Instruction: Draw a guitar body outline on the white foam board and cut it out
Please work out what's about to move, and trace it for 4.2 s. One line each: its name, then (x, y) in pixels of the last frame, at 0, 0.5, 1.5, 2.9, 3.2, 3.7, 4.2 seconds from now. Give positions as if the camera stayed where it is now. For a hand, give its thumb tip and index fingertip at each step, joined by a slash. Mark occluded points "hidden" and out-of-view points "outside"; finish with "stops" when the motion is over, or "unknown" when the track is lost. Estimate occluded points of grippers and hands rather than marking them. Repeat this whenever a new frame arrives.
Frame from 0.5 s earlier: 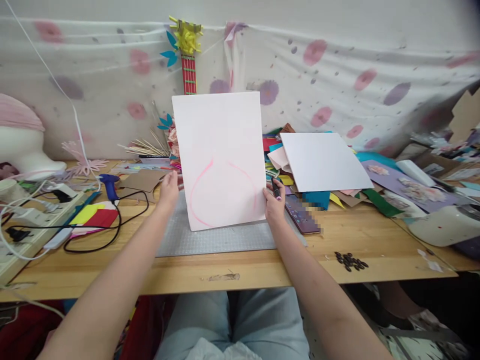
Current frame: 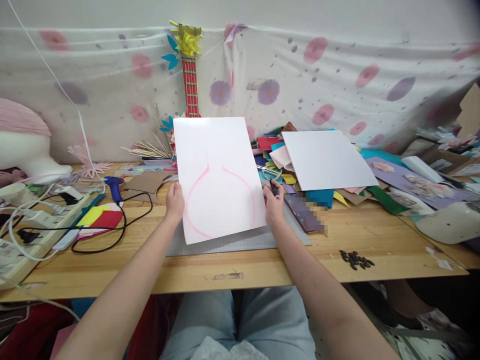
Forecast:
white foam board with pink outline: (220, 178) (224, 182) (242, 244) (225, 217) stops
black marker pen: (273, 188) (276, 181) (261, 184) (229, 177) (242, 170) (238, 175) (217, 181)
left hand: (177, 184)/(182, 189) (178, 190)/(180, 198) (176, 195)/(175, 188) (203, 199)/(197, 194) (186, 178)/(186, 176) (191, 175)/(192, 173) (205, 191)/(207, 186)
right hand: (265, 187)/(272, 182) (269, 180)/(276, 175) (255, 192)/(255, 179) (228, 181)/(227, 175) (237, 171)/(237, 173) (243, 171)/(241, 174) (225, 174)/(226, 178)

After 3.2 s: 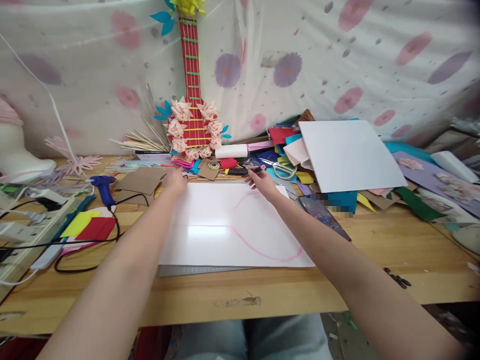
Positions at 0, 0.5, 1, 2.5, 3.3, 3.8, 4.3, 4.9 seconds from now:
black marker pen: (255, 169) (250, 176) (226, 184) (209, 174) (207, 184) stops
metal ruler: (263, 183) (263, 183) (263, 183) (262, 176) (234, 195) stops
yellow and black utility knife: (235, 171) (235, 171) (235, 171) (235, 171) (235, 171) (239, 170) (257, 189) (247, 193)
left hand: (187, 176)/(187, 174) (193, 174)/(194, 171) (210, 193)/(212, 187) (197, 176)/(200, 172) (183, 186)/(185, 179) (194, 203)/(191, 194) (202, 201)/(198, 193) (195, 194)/(194, 185)
right hand: (248, 170)/(247, 171) (255, 169)/(252, 173) (234, 174)/(235, 179) (265, 180)/(268, 177) (237, 181)/(235, 178) (246, 173)/(244, 168) (258, 193)/(260, 188) (254, 193)/(252, 190)

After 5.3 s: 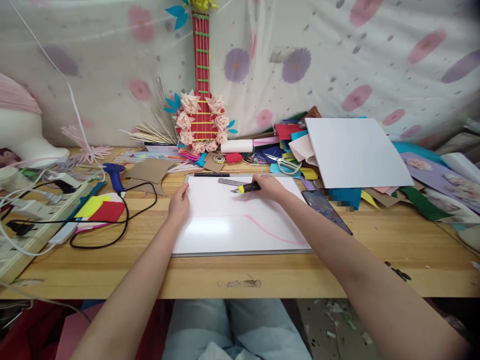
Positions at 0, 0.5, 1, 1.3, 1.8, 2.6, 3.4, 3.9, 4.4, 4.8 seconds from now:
metal ruler: (241, 186) (247, 194) (245, 206) (244, 206) (218, 204) (215, 198) (213, 202) stops
yellow and black utility knife: (249, 187) (244, 187) (250, 182) (260, 181) (261, 182) (254, 192) (259, 190) (259, 191) (259, 192) (244, 191)
left hand: (185, 195)/(188, 184) (184, 195)/(187, 185) (222, 194)/(217, 190) (261, 204)/(241, 189) (227, 210)/(248, 196) (215, 203)/(220, 198) (215, 211)/(216, 202) stops
right hand: (255, 188)/(253, 184) (246, 192)/(248, 186) (240, 187)/(244, 182) (253, 180)/(256, 179) (252, 182)/(256, 180) (246, 190)/(248, 190) (253, 186)/(255, 186) (252, 187)/(255, 187) (252, 189)/(254, 188) (240, 199)/(250, 191)

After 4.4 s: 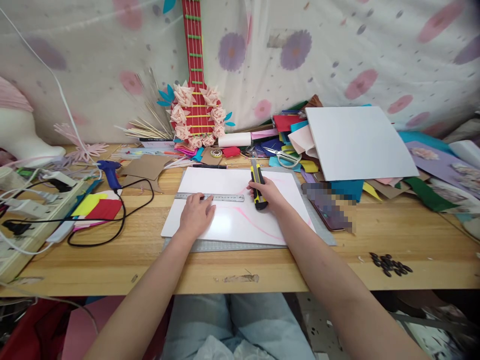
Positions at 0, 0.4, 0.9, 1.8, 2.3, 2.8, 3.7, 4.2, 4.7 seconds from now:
yellow and black utility knife: (257, 186) (242, 186) stops
right hand: (250, 183)/(252, 182) (238, 194)/(248, 186) stops

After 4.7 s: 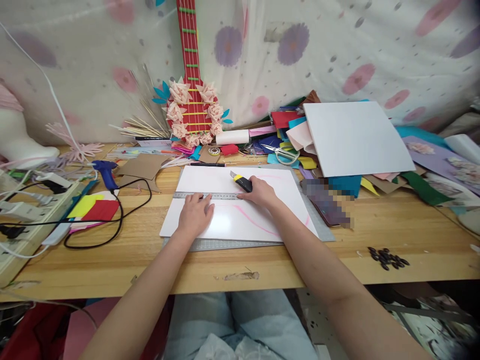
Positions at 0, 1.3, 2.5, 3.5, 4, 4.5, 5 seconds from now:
yellow and black utility knife: (242, 182) (243, 182) (197, 184) (186, 188) (190, 188) (199, 187) (204, 187)
left hand: (212, 204)/(211, 195) (213, 205)/(211, 195) (222, 213)/(218, 196) (217, 212)/(216, 196) (215, 212)/(216, 196) stops
right hand: (238, 195)/(248, 185) (238, 195)/(248, 185) (200, 186)/(192, 180) (194, 188)/(181, 186) (199, 187)/(186, 186) (205, 189)/(192, 186) (208, 189)/(198, 187)

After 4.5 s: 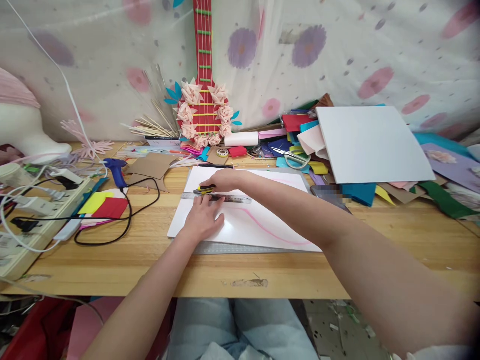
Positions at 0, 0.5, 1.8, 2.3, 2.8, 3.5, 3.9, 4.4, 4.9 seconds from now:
white foam board with pink outline: (243, 208) (243, 208) (243, 208) (243, 208) (243, 208) (243, 208) (243, 208) (243, 208) (229, 214)
metal ruler: (216, 198) (216, 198) (217, 198) (217, 198) (217, 198) (216, 198) (216, 198) (215, 198) (197, 196)
yellow and black utility knife: (207, 189) (212, 189) (234, 191) (239, 190) (243, 190) (249, 189) (252, 188) (253, 189) (278, 186)
right hand: (213, 191)/(200, 188) (217, 192)/(206, 188) (240, 192)/(226, 188) (246, 193)/(232, 189) (249, 192)/(235, 189) (255, 189)/(242, 189) (259, 188)/(244, 189) (261, 187)/(246, 186) (275, 187)/(266, 174)

